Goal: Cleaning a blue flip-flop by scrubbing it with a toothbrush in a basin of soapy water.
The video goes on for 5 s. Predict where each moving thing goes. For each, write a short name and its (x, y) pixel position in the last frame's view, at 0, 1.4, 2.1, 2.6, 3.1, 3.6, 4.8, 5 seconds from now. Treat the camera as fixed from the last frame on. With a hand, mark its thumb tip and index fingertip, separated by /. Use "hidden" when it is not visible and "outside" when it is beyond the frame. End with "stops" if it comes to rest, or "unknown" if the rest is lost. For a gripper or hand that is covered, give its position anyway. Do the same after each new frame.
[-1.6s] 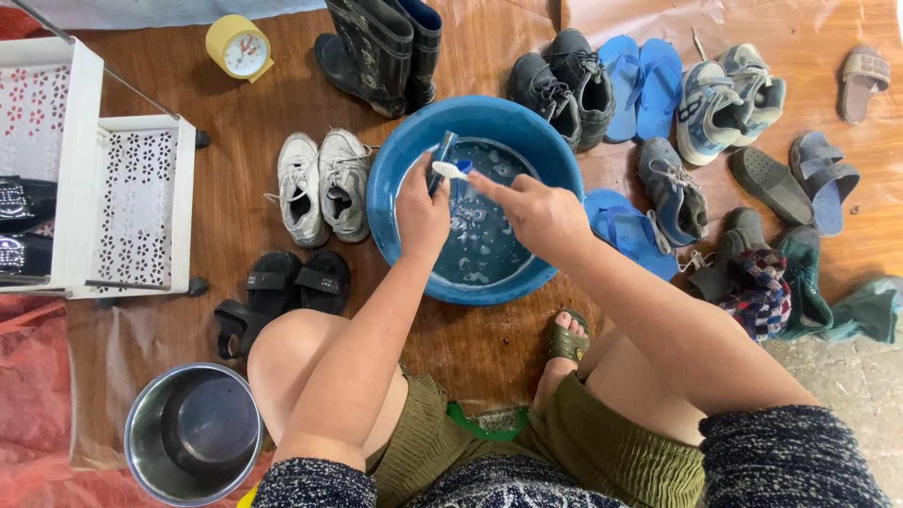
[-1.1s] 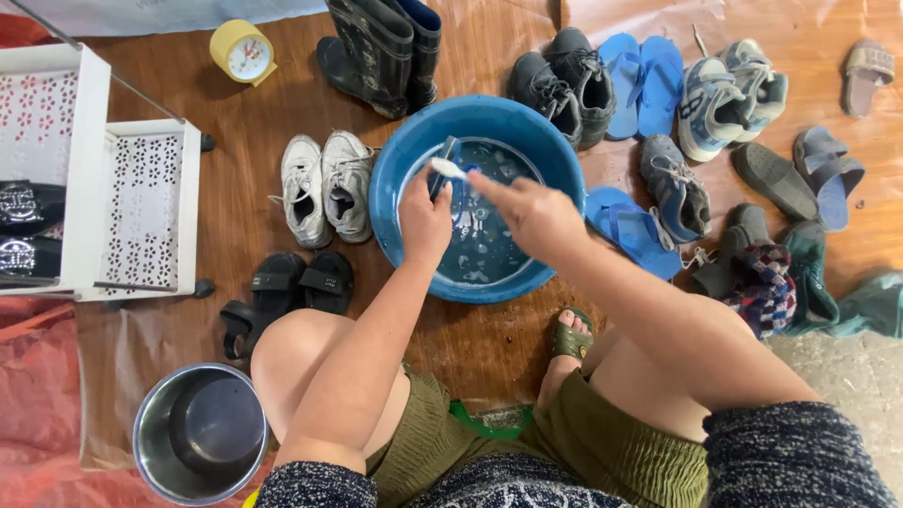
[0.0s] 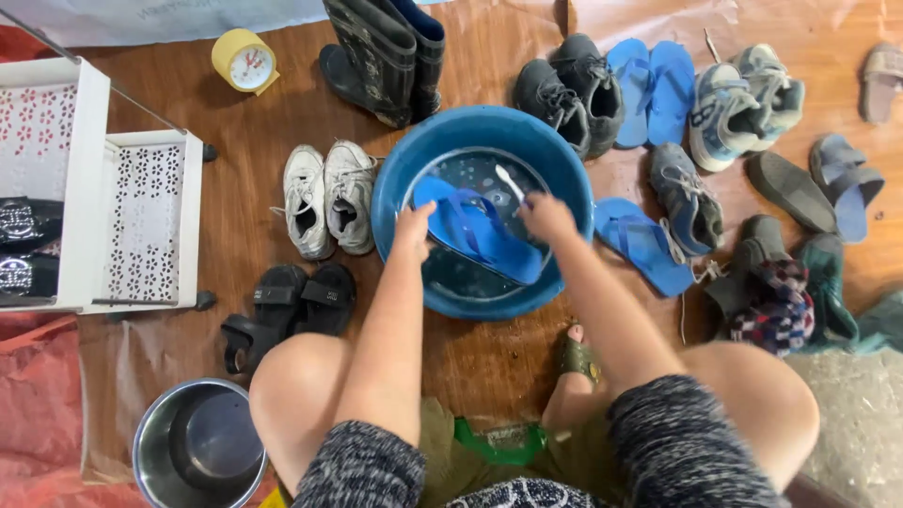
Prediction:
blue flip-flop: (477, 230) (468, 235) (466, 189) (468, 186) (486, 210) (481, 202) (491, 164) (484, 167)
white toothbrush: (515, 189) (508, 217) (479, 200) (482, 189) (482, 184) (482, 173) (511, 156) (482, 168)
left hand: (440, 194)/(421, 200) (457, 208)/(431, 206) (461, 194)/(449, 172) (463, 194)/(450, 171) (475, 196)/(458, 185) (469, 192)/(458, 178) (460, 190)/(456, 163) (459, 193)/(455, 167)
right hand: (519, 209)/(523, 207) (515, 231)/(519, 235) (502, 206)/(497, 200) (507, 204)/(495, 193) (506, 197)/(497, 190) (502, 184)/(491, 180) (523, 171)/(529, 167) (503, 194)/(485, 159)

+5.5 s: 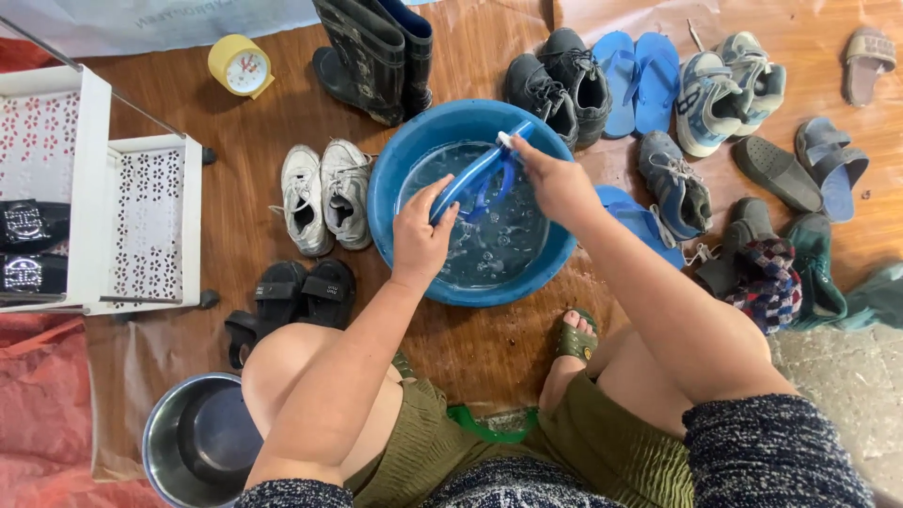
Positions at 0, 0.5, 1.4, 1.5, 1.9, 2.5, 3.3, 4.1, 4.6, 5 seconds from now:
blue flip-flop: (480, 171) (476, 163) (477, 169) (480, 172) (470, 172) (475, 170) (472, 169) (474, 174) (486, 187) (478, 198)
white toothbrush: (511, 144) (462, 170) (511, 139) (531, 130) (490, 156) (487, 151) (463, 176) (546, 144) (574, 131) (486, 174)
left hand: (454, 200)/(451, 173) (446, 194)/(439, 170) (449, 200)/(446, 172) (450, 204)/(448, 177) (445, 200)/(440, 174) (447, 197)/(444, 174) (446, 196)/(438, 176) (446, 203)/(441, 179) (443, 217)/(440, 180) (492, 215)/(477, 170)
right hand: (527, 170)/(512, 141) (489, 197)/(465, 167) (524, 164)/(510, 130) (544, 156)/(532, 122) (506, 187)/(491, 150) (508, 181)/(490, 147) (487, 207)/(466, 170) (548, 147)/(559, 131) (566, 133)/(563, 124) (487, 190)/(494, 164)

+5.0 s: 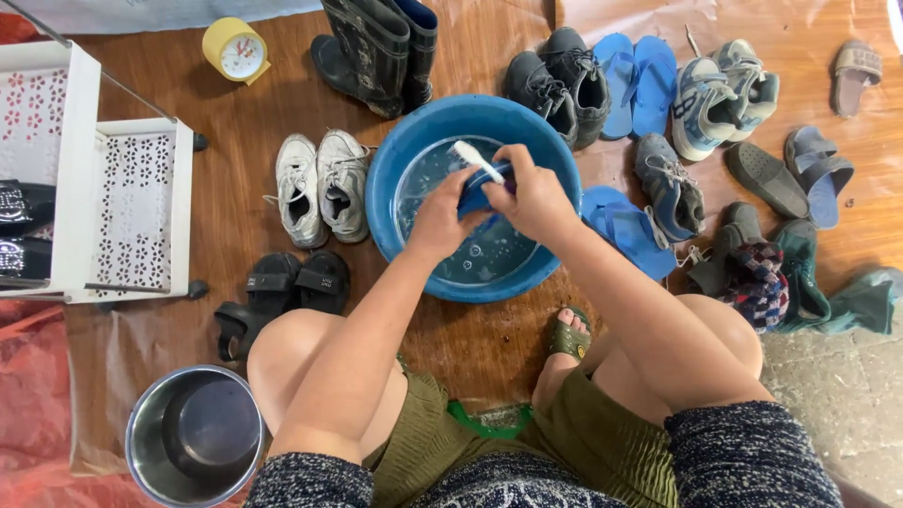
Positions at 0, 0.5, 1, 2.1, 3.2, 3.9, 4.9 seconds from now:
blue flip-flop: (480, 192) (466, 171) (475, 170) (466, 184) (477, 159) (473, 165) (469, 168)
white toothbrush: (488, 168) (467, 174) (507, 144) (467, 176) (458, 186) (490, 149) (469, 165)
left hand: (493, 209)/(479, 164) (464, 174)/(463, 152) (465, 179)/(461, 159) (453, 191)/(444, 174) (454, 187)/(451, 163) (453, 192)/(450, 165) (450, 194)/(443, 170)
right hand: (489, 184)/(497, 158) (513, 194)/(476, 164) (525, 171)/(511, 136) (495, 202)/(476, 166) (479, 208)/(462, 171) (505, 185)/(491, 139) (484, 200)/(468, 155)

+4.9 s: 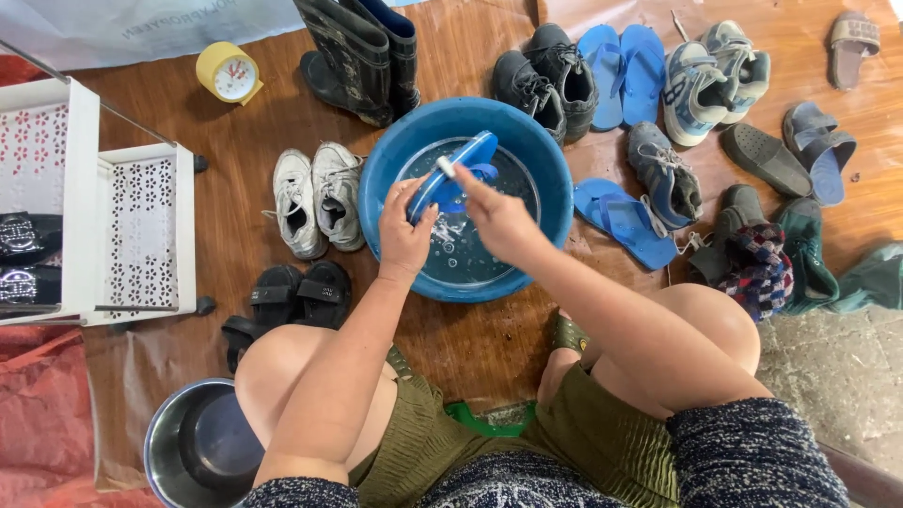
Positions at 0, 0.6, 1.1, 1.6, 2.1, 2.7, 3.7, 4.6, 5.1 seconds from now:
blue flip-flop: (454, 175) (465, 180) (459, 184) (461, 186) (458, 198) (457, 207) (465, 255) (468, 224) (446, 224)
white toothbrush: (453, 172) (510, 133) (472, 167) (431, 214) (464, 181) (494, 182) (508, 240) (510, 228) (486, 183)
left hand: (437, 202)/(428, 179) (445, 212)/(437, 188) (444, 207)/(439, 182) (438, 200)/(445, 180) (448, 207)/(446, 180) (445, 218)/(440, 193) (427, 244)/(409, 248) (437, 193)/(420, 190) (437, 202)/(423, 190)
right hand: (470, 206)/(451, 163) (520, 161)/(513, 127) (484, 196)/(470, 159) (453, 235)/(434, 198) (480, 210)/(465, 169) (502, 200)/(501, 172) (515, 250)/(511, 246) (513, 242)/(513, 232) (500, 204)/(491, 191)

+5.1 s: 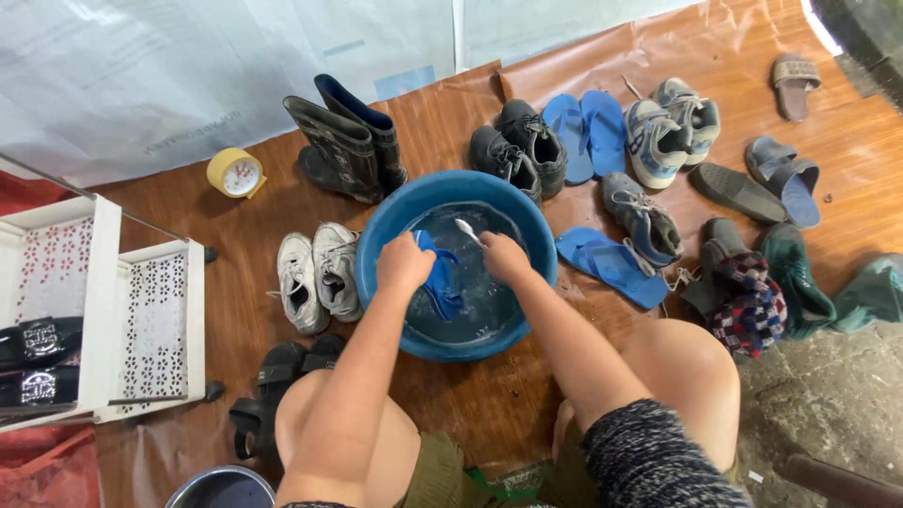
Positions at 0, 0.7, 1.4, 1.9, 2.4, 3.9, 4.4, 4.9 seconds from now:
blue flip-flop: (437, 274) (437, 268) (436, 239) (438, 239) (436, 226) (448, 222) (452, 248) (446, 222)
white toothbrush: (473, 234) (441, 242) (421, 234) (445, 214) (468, 205) (514, 193) (475, 200) (426, 250)
left hand: (427, 254)/(414, 244) (430, 258)/(418, 242) (425, 235)/(415, 217) (428, 236)/(416, 219) (423, 237)/(414, 214) (416, 248)/(409, 223) (459, 281)/(445, 248) (440, 251)/(430, 245)
right hand: (488, 252)/(479, 240) (465, 255)/(443, 233) (455, 259)/(427, 224) (471, 242)/(452, 207) (485, 233)/(469, 204) (498, 202)/(503, 173) (484, 222)/(479, 199) (467, 258)/(430, 244)

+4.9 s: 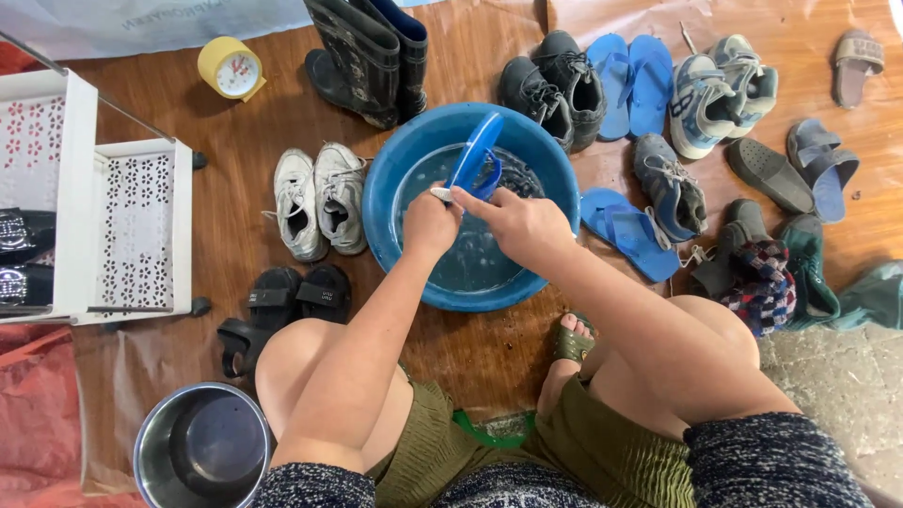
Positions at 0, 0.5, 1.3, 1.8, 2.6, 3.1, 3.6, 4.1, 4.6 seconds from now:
blue flip-flop: (470, 167) (476, 171) (482, 182) (468, 184) (470, 191) (442, 175) (469, 196) (456, 190) (469, 200)
white toothbrush: (450, 196) (507, 124) (534, 108) (509, 118) (537, 127) (479, 202) (524, 138) (473, 215) (521, 159)
left hand: (460, 198)/(449, 190) (466, 203)/(456, 188) (472, 200)/(466, 193) (444, 180)/(441, 167) (443, 178)/(435, 161) (414, 167)/(409, 156) (440, 178)/(438, 161) (429, 173)/(424, 164) (443, 182)/(441, 172)
right hand: (494, 210)/(455, 190) (533, 155)/(512, 123) (546, 148)/(540, 105) (531, 152)/(516, 119) (550, 143)/(540, 124) (505, 210)/(490, 198) (543, 155)/(533, 143) (492, 224)/(489, 218) (529, 167)/(530, 164)

